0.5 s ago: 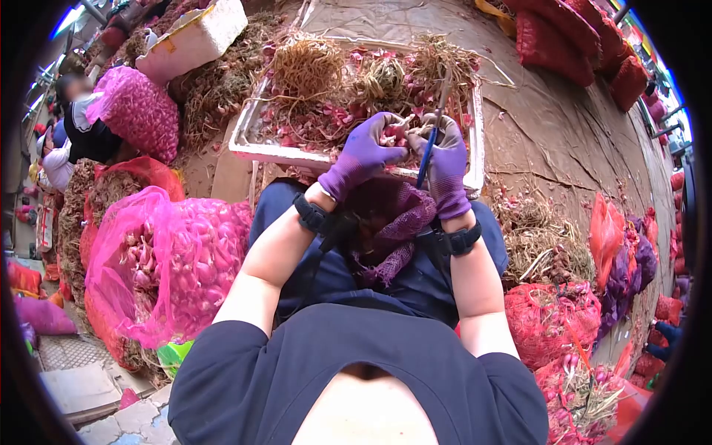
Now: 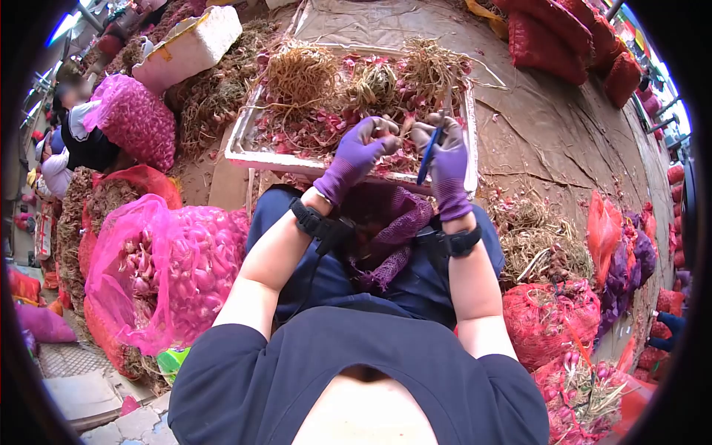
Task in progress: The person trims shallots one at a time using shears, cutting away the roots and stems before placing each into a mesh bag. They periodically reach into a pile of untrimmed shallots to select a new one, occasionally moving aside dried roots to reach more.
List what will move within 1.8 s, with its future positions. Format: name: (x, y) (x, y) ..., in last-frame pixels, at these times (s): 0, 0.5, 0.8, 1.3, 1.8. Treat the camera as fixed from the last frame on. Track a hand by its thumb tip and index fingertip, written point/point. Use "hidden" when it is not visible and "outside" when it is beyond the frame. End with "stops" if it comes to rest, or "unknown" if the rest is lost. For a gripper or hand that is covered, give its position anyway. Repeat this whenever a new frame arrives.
blue-handled shears: (435, 136) (448, 128) (444, 124) (383, 116) (427, 105)
red shallot with dry stem: (388, 133) (389, 133) (382, 129) (369, 130) (372, 114)
left hand: (394, 140)/(394, 132) (385, 127)/(388, 119) (383, 130)/(382, 118) (377, 132)/(368, 97) (373, 121)/(377, 100)
right hand: (420, 129)/(432, 117) (421, 133)/(437, 119) (414, 130)/(429, 117) (378, 129)/(384, 108) (408, 119)/(419, 102)

